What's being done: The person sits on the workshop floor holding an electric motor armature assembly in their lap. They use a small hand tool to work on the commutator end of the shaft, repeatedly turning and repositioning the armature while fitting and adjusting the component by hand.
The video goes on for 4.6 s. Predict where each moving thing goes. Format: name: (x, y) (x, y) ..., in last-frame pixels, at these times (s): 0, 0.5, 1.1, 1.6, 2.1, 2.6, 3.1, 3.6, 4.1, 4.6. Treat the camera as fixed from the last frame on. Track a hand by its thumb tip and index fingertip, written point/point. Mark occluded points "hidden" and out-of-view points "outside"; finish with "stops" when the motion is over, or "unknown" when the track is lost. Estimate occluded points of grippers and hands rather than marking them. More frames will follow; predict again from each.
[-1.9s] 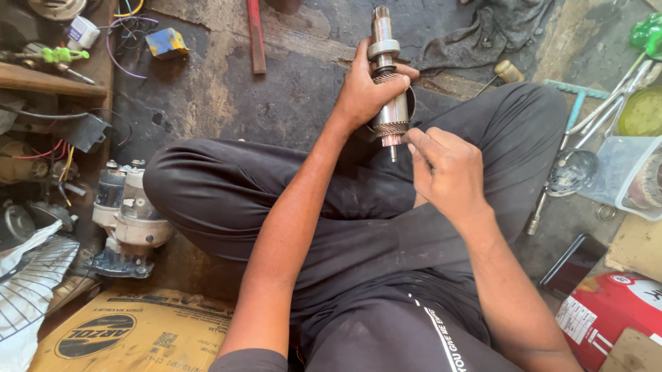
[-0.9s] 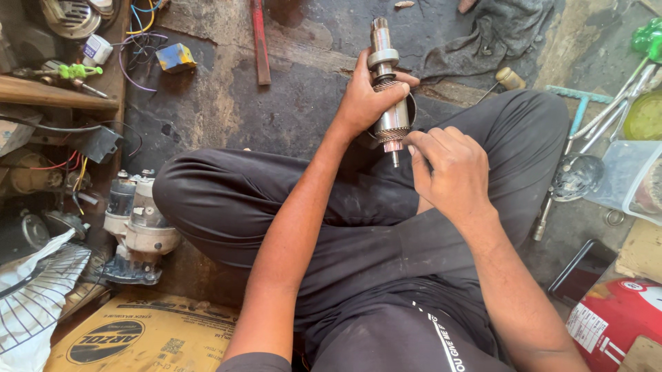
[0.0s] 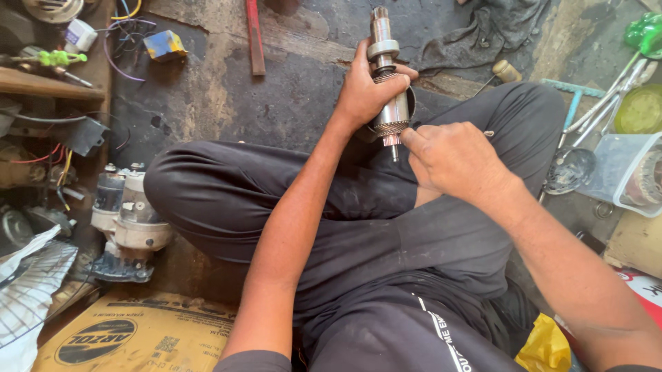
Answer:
thin metal scraping tool: (445, 135) (426, 149) (416, 169) (434, 159) (457, 147) (430, 150) (429, 152) (425, 165) (426, 157) (435, 155)
left hand: (403, 79)/(389, 42) (405, 79)/(388, 42) (400, 88)/(398, 45) (418, 83)/(396, 49) (412, 86)/(399, 42) (421, 77)/(376, 22) (422, 77)/(381, 22) (415, 76)/(378, 24) stops
right hand: (412, 153)/(412, 147) (409, 149)/(417, 143) (392, 159)/(386, 157) (401, 161)/(398, 156) (441, 137)/(440, 135) (418, 142)/(420, 137) (418, 142)/(416, 134) (414, 150)/(413, 136) stops

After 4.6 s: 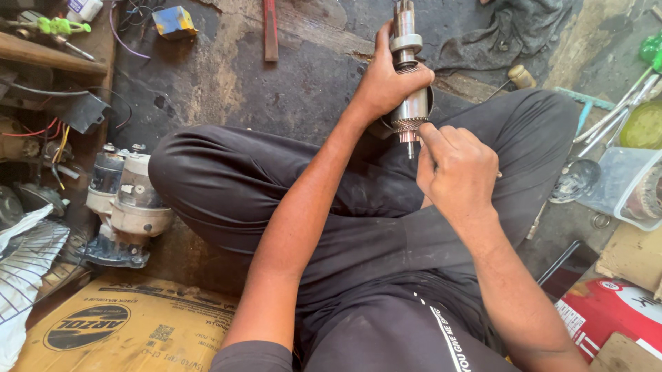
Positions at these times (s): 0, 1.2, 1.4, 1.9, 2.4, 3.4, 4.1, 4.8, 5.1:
thin metal scraping tool: (445, 156) (438, 150) (444, 152) (450, 155) (441, 150) (428, 165) (432, 157) (421, 164) (419, 165)
right hand: (424, 146)/(421, 132) (427, 139)/(421, 131) (425, 147)/(421, 130) (442, 152)/(435, 145) (426, 138)/(424, 130) (420, 149)/(419, 137) (421, 146)/(421, 144) (413, 146)/(418, 140) (409, 151)/(411, 148)

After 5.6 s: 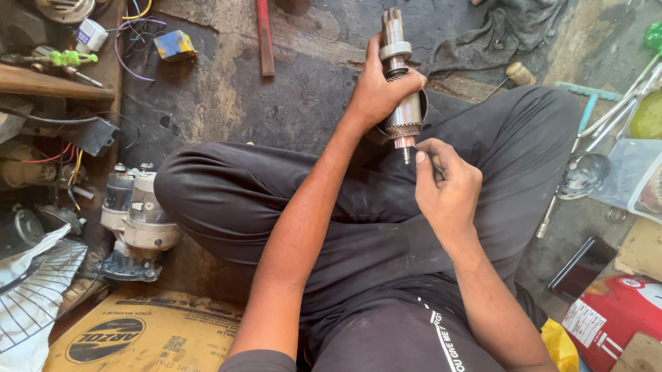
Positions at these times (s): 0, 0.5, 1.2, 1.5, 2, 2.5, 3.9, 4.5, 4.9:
thin metal scraping tool: (433, 165) (430, 167) (432, 159) (433, 155) (436, 156) (439, 153) (438, 153) (439, 161) (440, 167)
left hand: (419, 79)/(393, 31) (416, 80)/(390, 33) (417, 78)/(391, 29) (416, 80)/(393, 35) (417, 81)/(394, 34) (416, 81)/(394, 36) (412, 77)/(391, 34) (414, 77)/(395, 32) (423, 74)/(368, 27)
right hand: (422, 151)/(422, 146) (418, 152)/(417, 145) (420, 144)/(420, 137) (419, 144)/(420, 136) (421, 147)/(422, 139) (424, 148)/(421, 140) (424, 144)/(421, 132) (431, 192)/(425, 182) (421, 162)/(421, 155)

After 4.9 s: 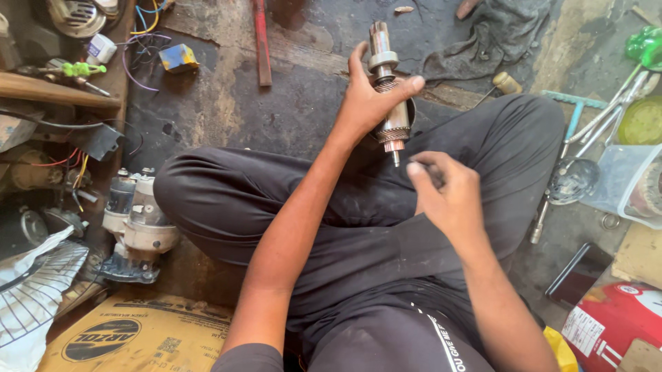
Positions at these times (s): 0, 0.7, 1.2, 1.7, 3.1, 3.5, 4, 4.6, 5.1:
metal motor armature: (389, 99) (390, 100) (399, 98) (403, 97) (389, 97) (389, 97) (394, 97) (402, 96) (405, 96)
thin metal scraping tool: (432, 173) (431, 166) (432, 162) (437, 160) (432, 150) (427, 150) (432, 150) (449, 150) (454, 144)
left hand: (414, 85)/(362, 42) (410, 98)/(369, 34) (417, 93)/(376, 31) (421, 91)/(379, 28) unknown
right hand: (414, 168)/(414, 161) (410, 161)/(410, 156) (420, 150)/(414, 142) (421, 156)/(417, 144) (425, 151)/(423, 144) (413, 144)/(411, 136) (414, 151)/(414, 143) (423, 153)/(422, 140) (422, 159)/(429, 152)

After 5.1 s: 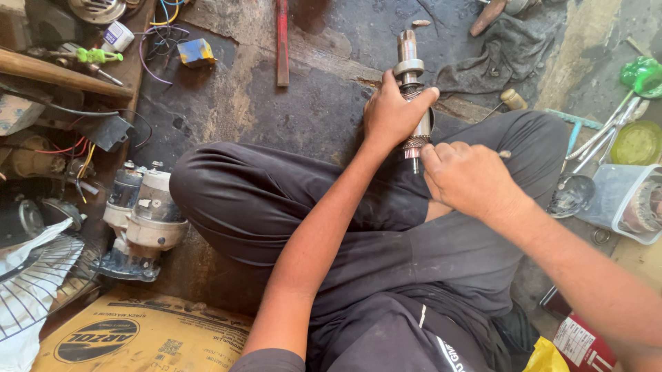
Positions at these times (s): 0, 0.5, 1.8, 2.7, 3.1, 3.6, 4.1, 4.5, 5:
thin metal scraping tool: (461, 155) (467, 170) (465, 144) (452, 161) (466, 149) (468, 150) (463, 146) (449, 187) (467, 145)
right hand: (429, 167)/(437, 161) (432, 194)/(435, 188) (436, 162)/(430, 147) (445, 161)/(444, 152) (433, 160)/(433, 150) (432, 160)/(437, 153) (431, 165)/(439, 160) (429, 206)/(437, 200) (433, 155)/(430, 145)

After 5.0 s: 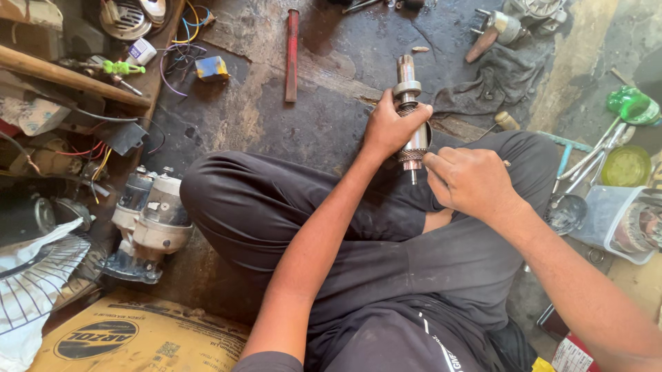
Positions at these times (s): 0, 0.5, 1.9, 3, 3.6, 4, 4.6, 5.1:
thin metal scraping tool: (463, 162) (463, 161) (465, 164) (461, 171) (438, 176) (440, 173) (458, 168) (461, 167)
left hand: (428, 109)/(406, 99) (431, 110)/(408, 97) (431, 109)/(408, 96) (430, 111)/(410, 97) (425, 110)/(415, 92) (435, 111)/(423, 86) stops
right hand: (431, 171)/(428, 162) (432, 177)/(431, 165) (429, 172)/(436, 168) (430, 209)/(437, 202) (434, 177)/(433, 169) (433, 174)/(434, 166) (427, 174)/(429, 165) (429, 179)/(430, 168)

